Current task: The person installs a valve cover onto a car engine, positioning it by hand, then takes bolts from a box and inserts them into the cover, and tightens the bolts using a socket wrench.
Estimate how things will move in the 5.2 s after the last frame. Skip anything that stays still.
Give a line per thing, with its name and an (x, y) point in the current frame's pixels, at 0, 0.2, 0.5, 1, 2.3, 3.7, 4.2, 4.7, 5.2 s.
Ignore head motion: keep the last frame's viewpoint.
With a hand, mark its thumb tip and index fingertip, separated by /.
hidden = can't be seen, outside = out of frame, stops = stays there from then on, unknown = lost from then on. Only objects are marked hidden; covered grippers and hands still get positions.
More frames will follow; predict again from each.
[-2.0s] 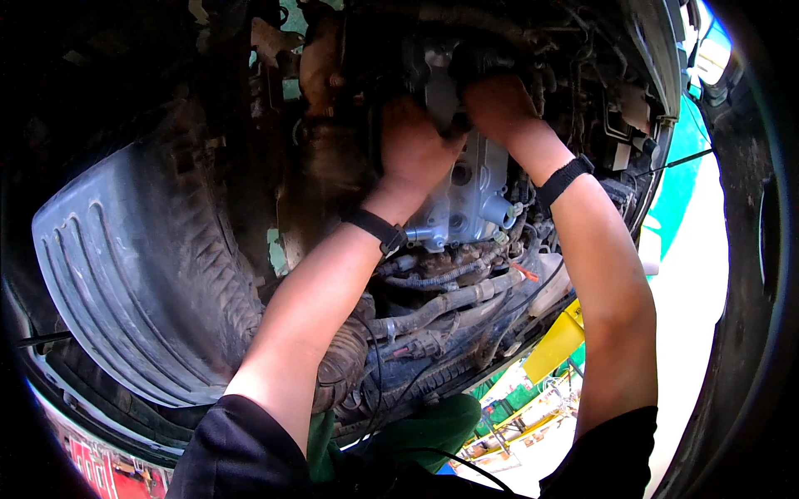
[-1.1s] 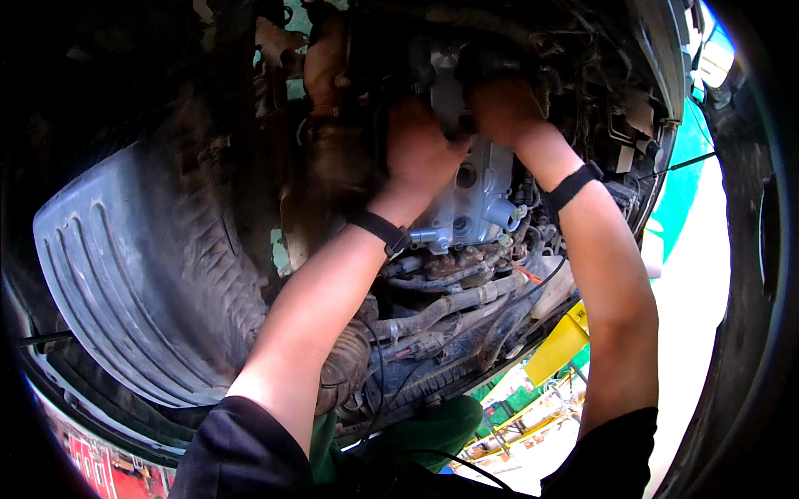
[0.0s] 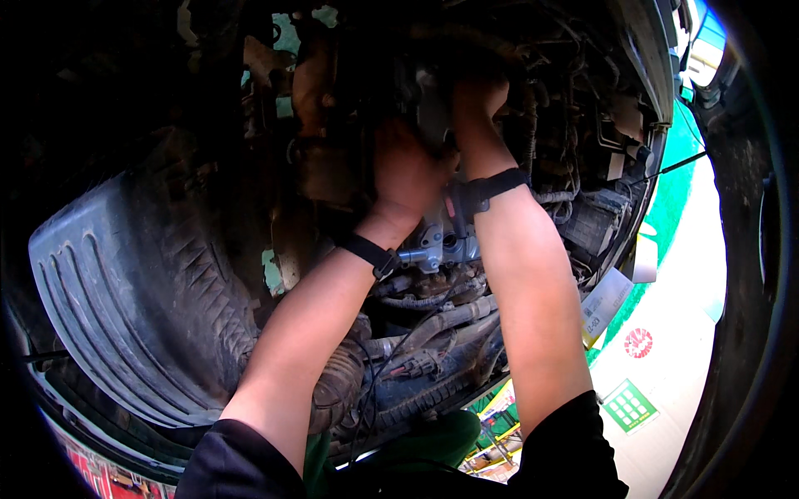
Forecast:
silver valve cover: (447, 181) (447, 180) (450, 180) (450, 181) (460, 181) stops
right hand: (456, 50)/(462, 59) (450, 51)/(461, 61) (454, 52)/(461, 59) (453, 65)/(457, 65) (459, 78)/(463, 72) (480, 66)/(467, 47) (476, 68)/(468, 53) stops

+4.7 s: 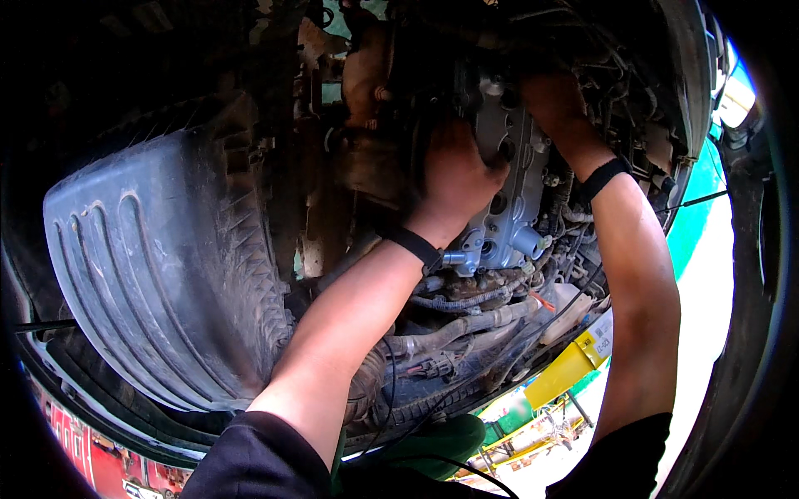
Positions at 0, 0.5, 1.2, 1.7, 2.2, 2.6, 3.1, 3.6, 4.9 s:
silver valve cover: (503, 188) (502, 188) (503, 189) (505, 190) (498, 189) (496, 187) (492, 181) (464, 181) (499, 185)
left hand: (504, 156)/(475, 129) (503, 155)/(476, 132) (501, 158)/(470, 129) (503, 157)/(473, 134) (495, 156)/(468, 131) (494, 155)/(467, 130) (495, 154)/(462, 131) (453, 141)/(442, 127) (557, 280)/(563, 227)
right hand: (530, 88)/(525, 75) (527, 85)/(525, 77) (527, 80)/(521, 67) (528, 84)/(522, 70) (517, 77)/(517, 75) (515, 84)/(516, 81) (494, 232)/(499, 223) (474, 231)/(472, 230) (545, 366)/(543, 365)

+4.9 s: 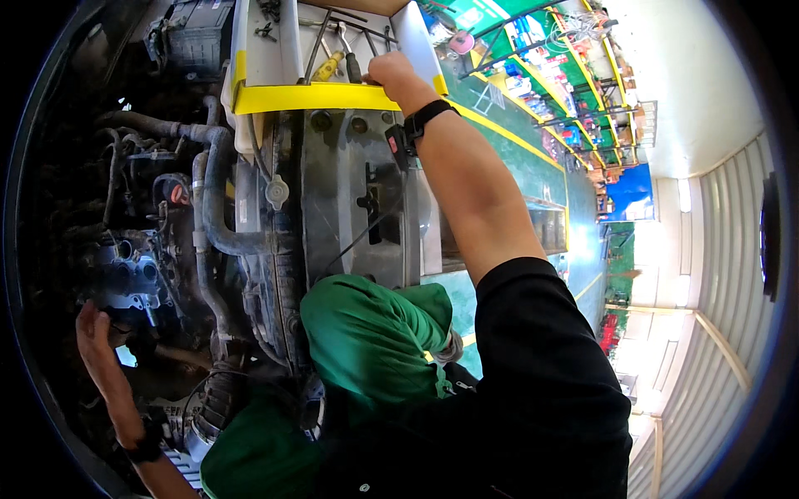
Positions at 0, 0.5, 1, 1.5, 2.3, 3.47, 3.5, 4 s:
T-handle socket wrench: (372, 45) (407, 12) (91, 366) (113, 322) (127, 318) (130, 319) (129, 320) (125, 328)
left hand: (99, 314)/(87, 299) (159, 324)/(153, 302) (94, 353)/(99, 341) (121, 298)/(126, 289) (129, 303)/(132, 295) (143, 299)/(141, 292) (144, 299)/(142, 290) (127, 302)/(128, 301)
right hand: (376, 79)/(376, 81) (383, 49)/(377, 63) (165, 341)/(151, 315) (192, 352)/(197, 340) (189, 354)/(187, 350) (185, 353)/(183, 347) stops

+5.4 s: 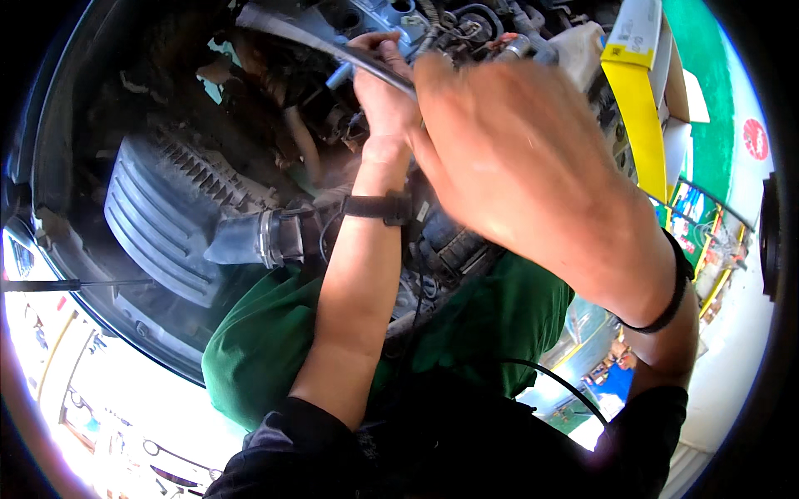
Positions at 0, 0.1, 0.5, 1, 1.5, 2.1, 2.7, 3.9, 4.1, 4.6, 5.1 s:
T-handle socket wrench: (381, 69) (394, 68) (452, 44) (436, 28) (449, 32) (437, 36) (471, 42) (461, 54) (450, 46) (458, 32) (408, 2)
left hand: (385, 40)/(387, 36) (403, 42)/(401, 41) (451, 45)/(440, 34) (451, 38)/(437, 31) (444, 40)/(433, 34) (456, 45)/(432, 38) (458, 52)/(442, 40) (455, 56)/(445, 46) (451, 56)/(439, 46) (450, 40)/(434, 23) (421, 14)/outside
right hand: (475, 113)/(469, 72) (438, 132)/(440, 113) (466, 47)/(465, 8) (464, 19)/(416, 18) (427, 11)/(368, 12) (418, 35)/(415, 7) (468, 9)/(417, 7) (486, 63)/(477, 41) (445, 43)/(458, 34) (455, 34)/(466, 23) outside

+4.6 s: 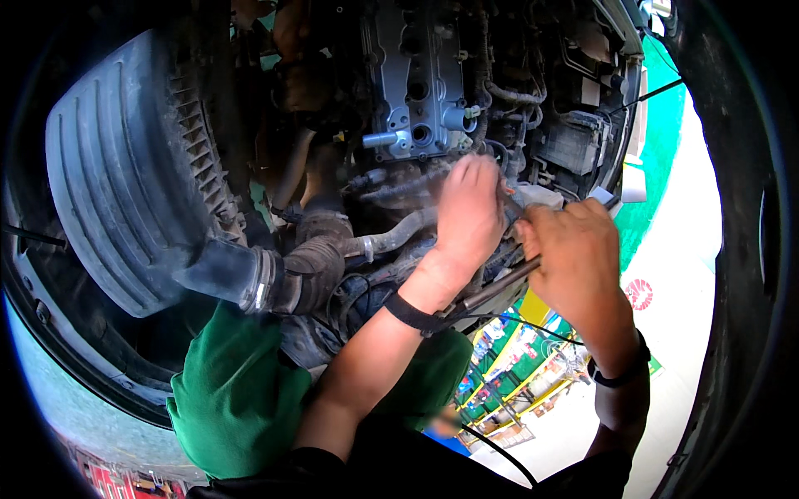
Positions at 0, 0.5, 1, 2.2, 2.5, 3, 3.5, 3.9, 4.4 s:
T-handle socket wrench: (512, 207) (498, 156) (494, 146) (502, 136) (501, 145) (502, 133) (503, 154) (503, 127) (506, 141)
left hand: (491, 191)/(493, 175) (486, 154)/(487, 135) (480, 145)/(481, 130) (485, 140)/(487, 120) (481, 145)/(489, 121) (493, 138)/(491, 117) (494, 146)/(492, 132) (493, 136)/(493, 119) (490, 142)/(495, 126)
right hand: (522, 225)/(531, 220) (530, 180)/(537, 179) (529, 169)/(530, 164) (600, 161)/(592, 122) (592, 205)/(579, 173) (558, 194)/(539, 156) (575, 184)/(546, 151) (561, 179)/(552, 146) (562, 186)/(567, 158)

